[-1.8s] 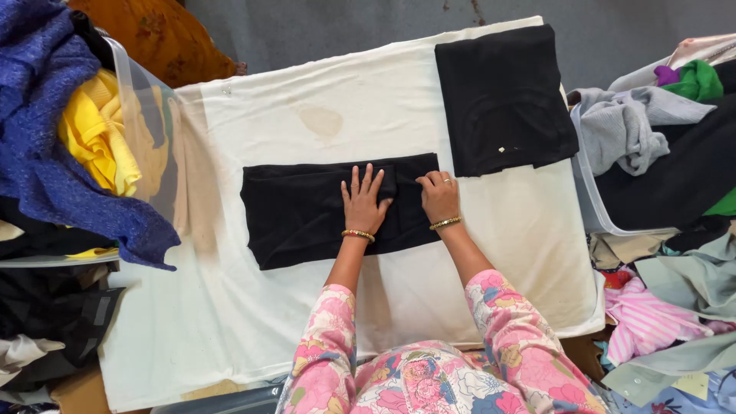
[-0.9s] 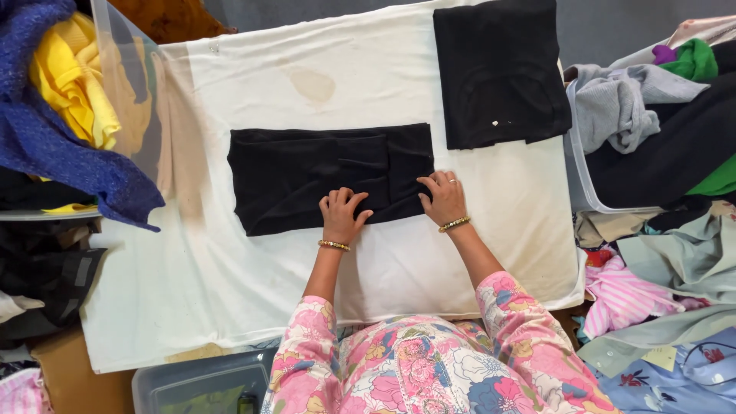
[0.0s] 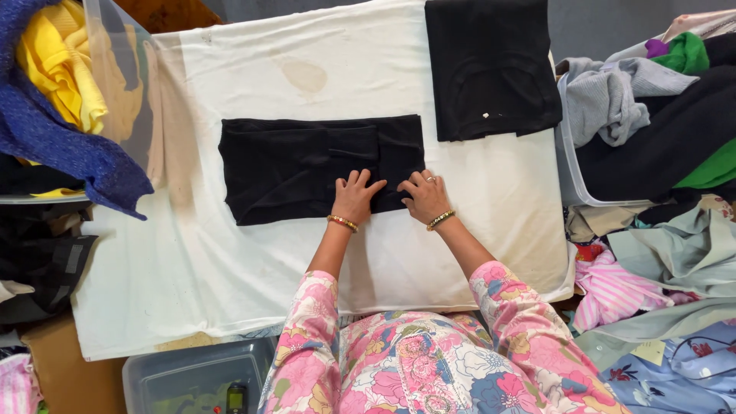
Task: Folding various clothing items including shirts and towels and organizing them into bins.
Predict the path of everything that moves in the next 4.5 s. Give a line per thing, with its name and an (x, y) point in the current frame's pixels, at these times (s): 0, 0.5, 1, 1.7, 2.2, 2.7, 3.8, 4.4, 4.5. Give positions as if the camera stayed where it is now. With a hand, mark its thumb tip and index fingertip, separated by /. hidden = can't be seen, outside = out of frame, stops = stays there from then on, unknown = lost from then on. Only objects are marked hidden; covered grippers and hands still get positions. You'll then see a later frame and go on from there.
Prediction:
black long-sleeve top: (321, 168) (320, 171) (319, 169) (321, 167) (324, 166) (323, 163) (300, 167) stops
left hand: (368, 197)/(385, 180) (347, 181)/(348, 171) (348, 184)/(349, 174) (405, 212)/(415, 197) (427, 200)/(428, 184) (422, 196)/(435, 177) (374, 204)/(375, 186) (359, 191)/(324, 178) (358, 188)/(323, 178)
right hand: (404, 201)/(401, 191) (365, 210)/(371, 199) (365, 198)/(370, 191) (412, 168)/(410, 158) (412, 161)/(410, 145) (409, 132)/(405, 107) (374, 137)/(363, 139) (373, 146)/(374, 125) (378, 150)/(382, 130)

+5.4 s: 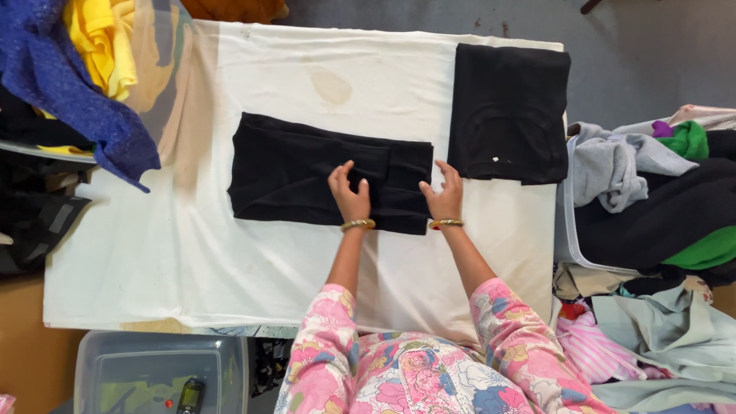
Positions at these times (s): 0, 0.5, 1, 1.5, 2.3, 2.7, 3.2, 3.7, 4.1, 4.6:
black long-sleeve top: (331, 175) (335, 176) (337, 178) (332, 174) (364, 183) (369, 192) (381, 195) stops
left hand: (363, 179)/(353, 162) (411, 190)/(415, 172) (415, 238)/(428, 209) (413, 224)/(420, 206) (433, 248)/(441, 226) (419, 239)/(424, 230) (292, 203)/(294, 200) (296, 202)/(292, 195) (354, 228)/(358, 206) (409, 258)/(424, 238)
right hand: (422, 183)/(437, 160) (438, 191)/(447, 175) (429, 171)/(431, 156) (416, 168)/(416, 141) (464, 179)/(457, 174) (473, 199)/(472, 189) (360, 209)/(352, 197) (356, 207)/(355, 191) (393, 253)/(404, 229) (487, 255)/(493, 245)

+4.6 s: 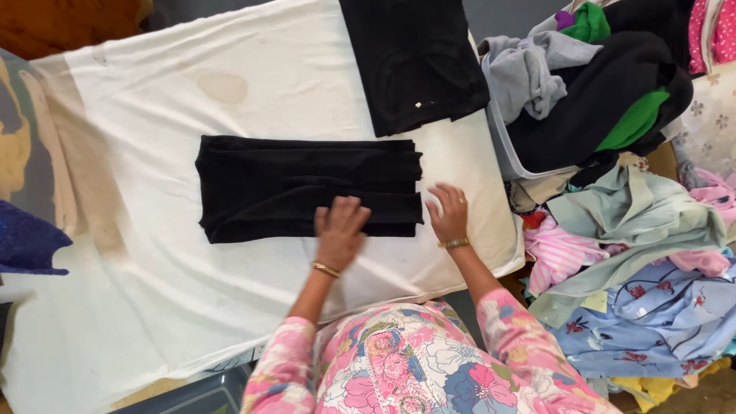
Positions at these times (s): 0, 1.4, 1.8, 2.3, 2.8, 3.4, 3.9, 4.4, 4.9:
black long-sleeve top: (308, 189) (299, 184) (293, 190) (292, 188) (286, 185) (279, 186) (288, 185) (283, 185) (274, 189)
left hand: (359, 233)/(365, 209) (375, 209)/(373, 199) (347, 211)/(341, 206) (341, 205)/(309, 199) (315, 213)/(293, 200) (333, 205)/(321, 186) (318, 211)/(290, 203) (300, 217)/(270, 202) (303, 217)/(282, 206)
right hand: (428, 200)/(430, 189) (383, 152)/(373, 155) (368, 145)/(356, 146) (346, 154)/(342, 140) (322, 142)/(316, 134) (315, 151)/(308, 124) (323, 153)/(311, 133) (306, 150)/(301, 140) (312, 155)/(306, 129)

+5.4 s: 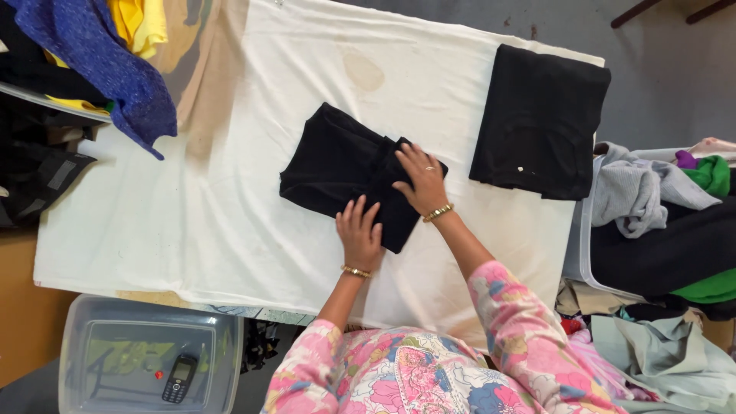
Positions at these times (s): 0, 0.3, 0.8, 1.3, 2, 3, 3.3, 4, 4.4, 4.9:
black long-sleeve top: (359, 176) (359, 172) (361, 174) (360, 194) (379, 205) (452, 195) (448, 204) (458, 195) (463, 195) (469, 199)
left hand: (382, 224)/(377, 203) (383, 245)/(378, 226) (395, 239)/(393, 218) (377, 258)/(378, 242) (354, 262)/(367, 243) (429, 153)/(416, 141) (430, 152)/(414, 144) (430, 145)/(423, 135) (418, 215)/(408, 209) (435, 177)/(423, 161)
right hand: (391, 187)/(395, 152) (449, 187)/(438, 174) (440, 182)/(422, 167) (436, 206)/(427, 196) (446, 237)/(443, 227) (492, 178)/(518, 161) (491, 174)/(508, 172) (507, 166)/(520, 161) (492, 230)/(502, 226) (515, 199)/(541, 188)

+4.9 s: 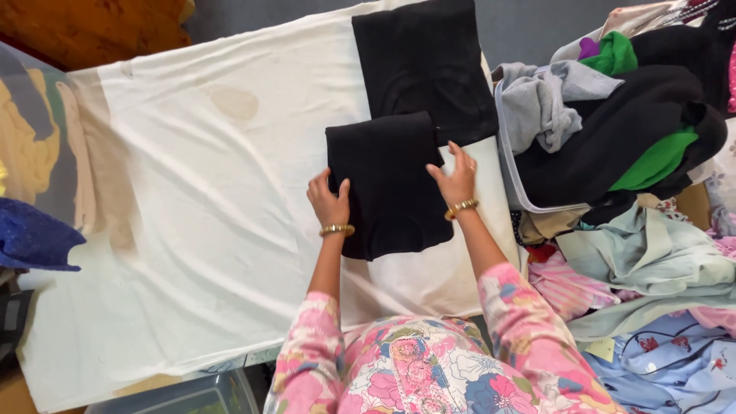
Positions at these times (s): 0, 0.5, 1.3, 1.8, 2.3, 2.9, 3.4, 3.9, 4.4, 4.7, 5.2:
black long-sleeve top: (388, 185) (389, 180) (385, 179) (428, 118) (412, 48) (416, 48) (414, 55) (413, 70) (419, 69) (420, 61) (422, 58)
left hand: (347, 179)/(329, 170) (343, 164)/(337, 169) (341, 154)/(327, 143) (372, 143)/(339, 106) (362, 71)/(333, 34) (359, 43)/(337, 24) (362, 117)/(350, 108) (334, 35)/(341, 44) (349, 25)/(355, 40) (321, 27)/(334, 46) (348, 43)/(343, 45)
right hand: (432, 165)/(450, 144) (420, 161)/(421, 155) (406, 161)/(414, 138) (456, 141)/(466, 111) (439, 62)/(448, 37) (439, 44)/(451, 28) (454, 94)/(464, 87) (450, 17)/(442, 19) (439, 11)/(438, 26) (458, 3)/(459, 16) (449, 31)/(448, 30)

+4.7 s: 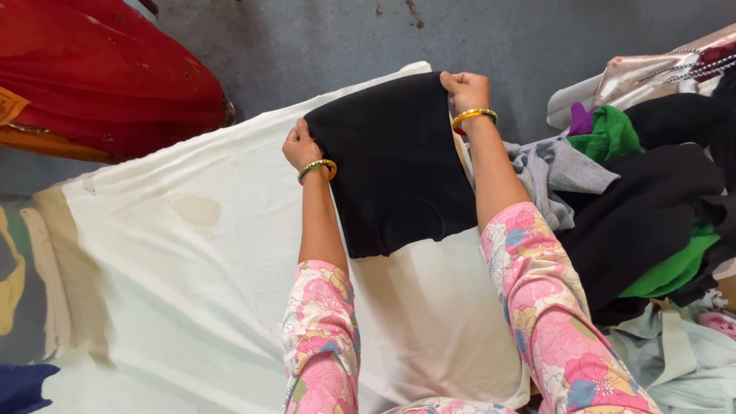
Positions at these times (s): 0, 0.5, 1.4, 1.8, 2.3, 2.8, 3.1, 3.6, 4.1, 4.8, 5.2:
black long-sleeve top: (393, 164) (393, 166) (373, 176) (378, 172) (376, 192) stops
left hand: (299, 119)/(314, 135) (326, 134)/(322, 133) (340, 205)/(335, 206) (341, 210)/(329, 199) (371, 175)/(362, 150) (367, 140)/(353, 110) (371, 142)/(355, 108) (340, 233)/(324, 203) (354, 320)/(348, 292) outside outside
right hand: (440, 74)/(444, 86) (432, 108)/(432, 104) (438, 179)/(450, 174) (450, 180)/(458, 171) (392, 180)/(401, 145) (377, 142)/(381, 98) (377, 141)/(382, 97) (414, 212)/(422, 177) (404, 302)/(411, 270) (352, 353)/(346, 317) (345, 358)/(333, 319)

